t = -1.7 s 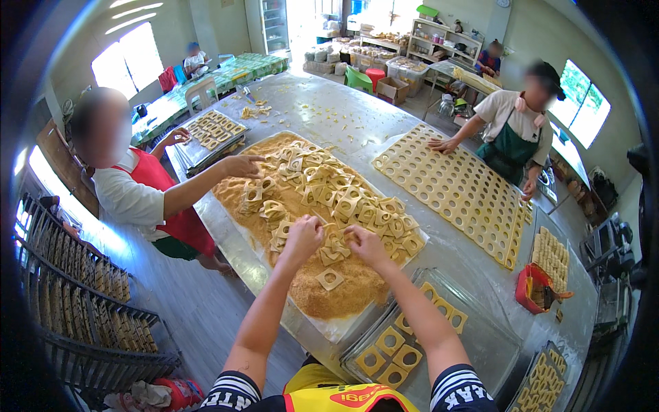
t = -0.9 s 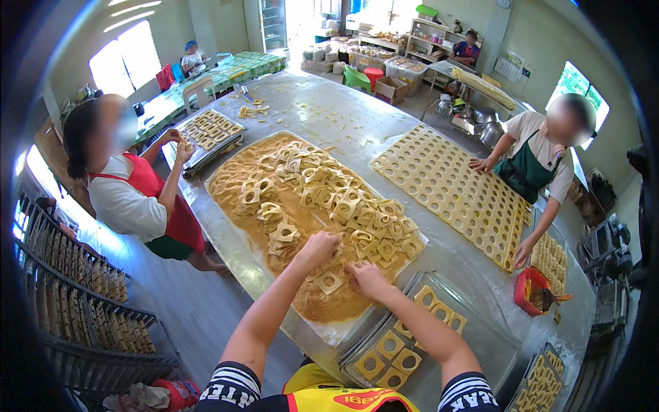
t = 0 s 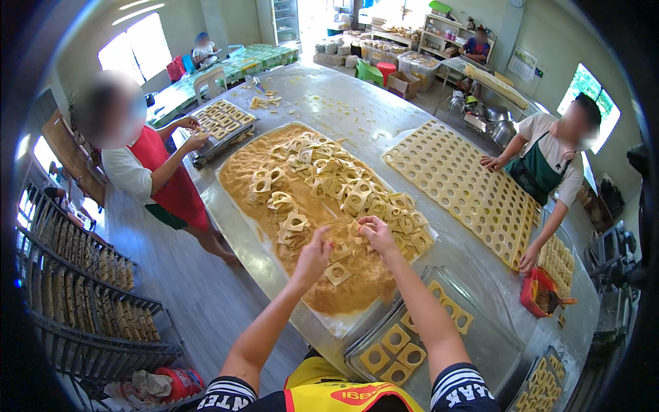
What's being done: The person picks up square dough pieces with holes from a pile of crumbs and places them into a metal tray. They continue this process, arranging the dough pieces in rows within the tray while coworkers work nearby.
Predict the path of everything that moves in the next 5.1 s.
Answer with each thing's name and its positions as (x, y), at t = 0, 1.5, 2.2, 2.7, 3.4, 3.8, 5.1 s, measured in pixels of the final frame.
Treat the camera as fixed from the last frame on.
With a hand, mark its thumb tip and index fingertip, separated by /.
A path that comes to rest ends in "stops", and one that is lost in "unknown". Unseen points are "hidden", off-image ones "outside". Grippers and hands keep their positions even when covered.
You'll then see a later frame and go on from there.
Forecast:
bunch of square dough pieces with holes: (327, 246) (237, 171) (269, 172) hidden hidden hidden hidden
bunch of square dough pieces with holes: (362, 231) (270, 152) (292, 162) hidden hidden hidden hidden
bunch of square dough pieces with holes: hidden hidden hidden hidden (330, 258) (337, 253) (345, 232)
bunch of square dough pieces with holes: hidden hidden hidden hidden hidden (357, 259) (368, 236)
left hand: (331, 247)/(327, 229) (238, 169)/(229, 155) (262, 185)/(262, 163) (371, 253)/(378, 245) (325, 250)/(326, 244) (341, 260)/(337, 249) (348, 243)/(347, 216)
right hand: (359, 229)/(358, 223) (267, 161)/(268, 150) (299, 174)/(290, 156) (395, 252)/(393, 244) (379, 259)/(376, 247) (365, 261)/(364, 253) (366, 245)/(365, 234)

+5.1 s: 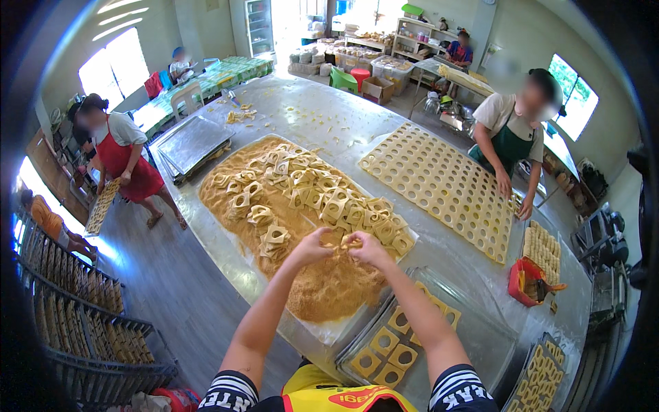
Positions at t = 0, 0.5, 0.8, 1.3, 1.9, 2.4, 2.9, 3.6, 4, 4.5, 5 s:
bunch of square dough pieces with holes: (328, 240) (309, 261) (322, 264) hidden hidden (323, 255) hidden hidden (306, 250) (305, 248) (334, 281)
bunch of square dough pieces with holes: (351, 243) (355, 253) (351, 258) (354, 252) (357, 245) (366, 263) (365, 254) (354, 258) (347, 261) (344, 265) (351, 276)
left hand: (332, 252)/(329, 225) (309, 254)/(308, 232) (323, 271)/(322, 250) (333, 284)/(328, 261) (310, 270)/(308, 253) (332, 253)/(326, 245) (355, 255)/(367, 235) (312, 261)/(309, 239) (316, 252)/(308, 240) (316, 250)/(307, 237) (333, 288)/(333, 266)
right hand: (350, 251)/(348, 241) (357, 265)/(355, 252) (350, 261)/(351, 250) (345, 243)/(345, 229) (361, 256)/(357, 243) (368, 254)/(366, 249) (368, 258)/(369, 242) (347, 268)/(345, 259) (347, 256)/(348, 247) (345, 256)/(347, 250) (352, 287)/(349, 274)

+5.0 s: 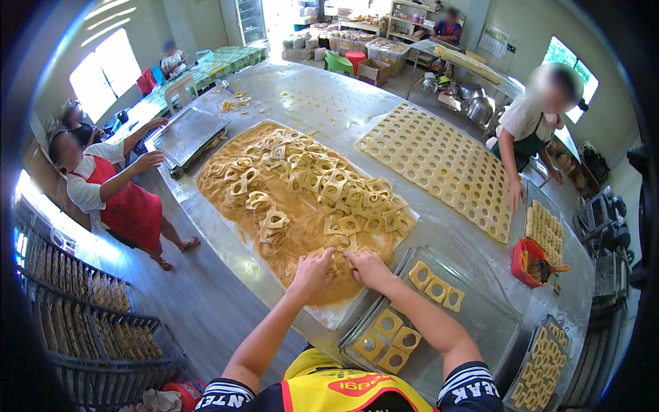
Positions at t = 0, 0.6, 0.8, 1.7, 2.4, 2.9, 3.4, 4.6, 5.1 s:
bunch of square dough pieces with holes: (334, 264) (328, 235) (326, 228) (338, 239) (312, 232) hidden hidden (324, 222) (306, 225)
bunch of square dough pieces with holes: (351, 259) (346, 251) (360, 238) (371, 229) (341, 240) (379, 222) hidden (362, 235) (351, 237)
left hand: (333, 272)/(332, 249) (330, 239)/(338, 217) (327, 235)/(326, 218) (336, 251)/(343, 225) (321, 241)/(313, 216) (333, 239)/(348, 215) (340, 241)/(349, 216) (330, 228)/(330, 211) (314, 226)/(310, 210)
right hand: (352, 270)/(348, 256) (351, 255)/(345, 240) (360, 233)/(360, 223) (368, 237)/(369, 218) (344, 249)/(345, 231) (376, 217)/(382, 208) (364, 235)/(362, 222) (354, 240)/(355, 224) (351, 245)/(348, 230)

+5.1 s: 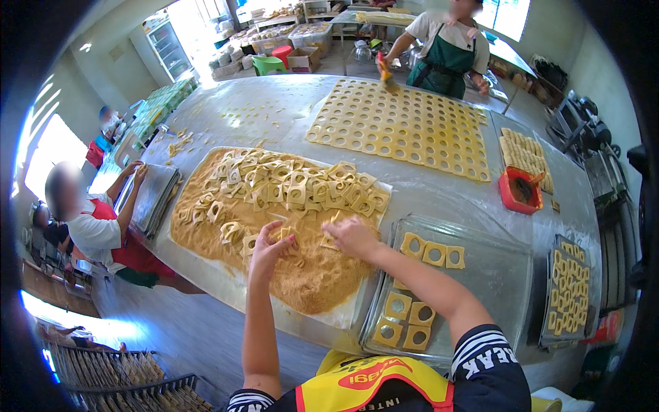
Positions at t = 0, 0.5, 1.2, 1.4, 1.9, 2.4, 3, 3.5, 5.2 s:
bunch of square dough pieces with holes: (283, 239) (248, 260) (204, 224) hidden hidden hidden hidden hidden hidden
bunch of square dough pieces with holes: (332, 233) (323, 225) (223, 210) hidden hidden hidden hidden hidden hidden
bunch of square dough pieces with holes: hidden hidden hidden (228, 221) (281, 209) (361, 219) (359, 238) (336, 210) (228, 187)
left hand: (291, 237)/(282, 222) (243, 261)/(237, 245) (208, 236)/(198, 216) (225, 241)/(219, 215) (243, 215)/(243, 213) (292, 216)/(296, 210) (333, 253)/(333, 251) (332, 273)/(329, 264) (208, 273)/(209, 265)
right hand: (335, 240)/(326, 227) (317, 222)/(317, 211) (228, 223)/(218, 209) (235, 224)/(225, 214) (281, 215)/(274, 205) (360, 228)/(354, 215) (355, 245)/(352, 230) (333, 212)/(329, 197) (224, 196)/(224, 181)

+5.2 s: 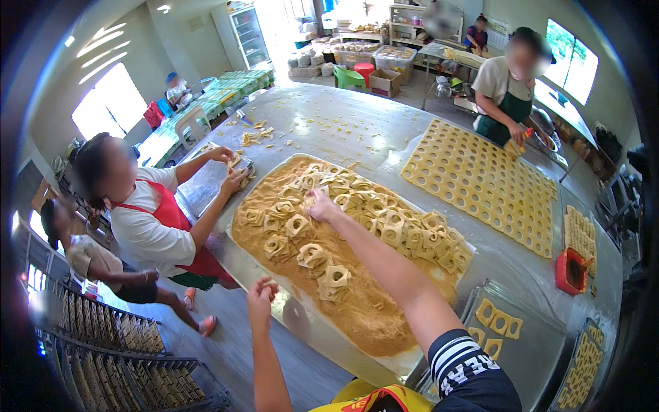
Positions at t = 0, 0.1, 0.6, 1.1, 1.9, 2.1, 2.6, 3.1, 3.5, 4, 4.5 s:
bunch of square dough pieces with holes: hidden hidden hidden hidden hidden hidden (447, 250) (435, 251) (384, 289) (384, 294) (385, 281)
bunch of square dough pieces with holes: hidden hidden hidden hidden hidden hidden (454, 252) (442, 252) (421, 281) (421, 283) (414, 274)
left hand: (268, 287)/(270, 278) (267, 302)/(270, 294) (285, 319)/(288, 313) (286, 320)/(289, 312) (289, 330)/(291, 324) (321, 320)/(323, 314) (444, 253)/(450, 243) (430, 258)/(431, 243) (377, 287)/(373, 268) (381, 328)/(372, 317) (385, 283)/(383, 280)
right hand: (304, 209)/(306, 192) (281, 203)/(283, 181) (272, 227)/(257, 222) (274, 219)/(265, 202) (261, 230)/(250, 220) (331, 256)/(320, 247) (458, 256)/(458, 242) (442, 245)/(444, 239) (424, 278)/(426, 261) (424, 295)/(420, 289) (416, 281)/(414, 274)

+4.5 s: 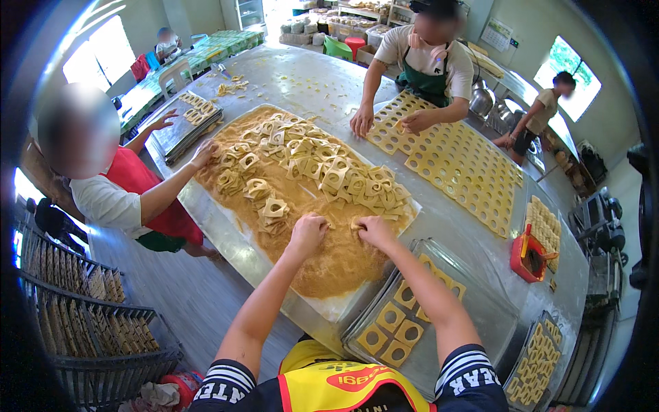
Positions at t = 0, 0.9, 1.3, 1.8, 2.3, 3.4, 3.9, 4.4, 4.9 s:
bunch of square dough pieces with holes: (326, 226) (323, 231) (321, 224) (328, 225) (304, 244) hidden hidden (305, 224) (303, 234)
bunch of square dough pieces with holes: (358, 227) (338, 234) (349, 213) (338, 222) (365, 210) (361, 212) (355, 220) (332, 224) hidden
left hand: (327, 229)/(325, 225) (318, 232)/(315, 227) (320, 220)/(325, 219) (324, 218)/(331, 215) (302, 238)/(305, 235) (302, 228)/(301, 224) (310, 243)/(305, 230) (311, 223)/(307, 214) (306, 238)/(303, 227)
right hand: (359, 234)/(359, 226) (343, 234)/(339, 229) (345, 207)/(344, 203) (334, 223)/(336, 212) (361, 211)/(361, 201) (361, 217)/(358, 209) (354, 210)/(350, 204) (330, 231)/(329, 218) (373, 250)/(369, 237)

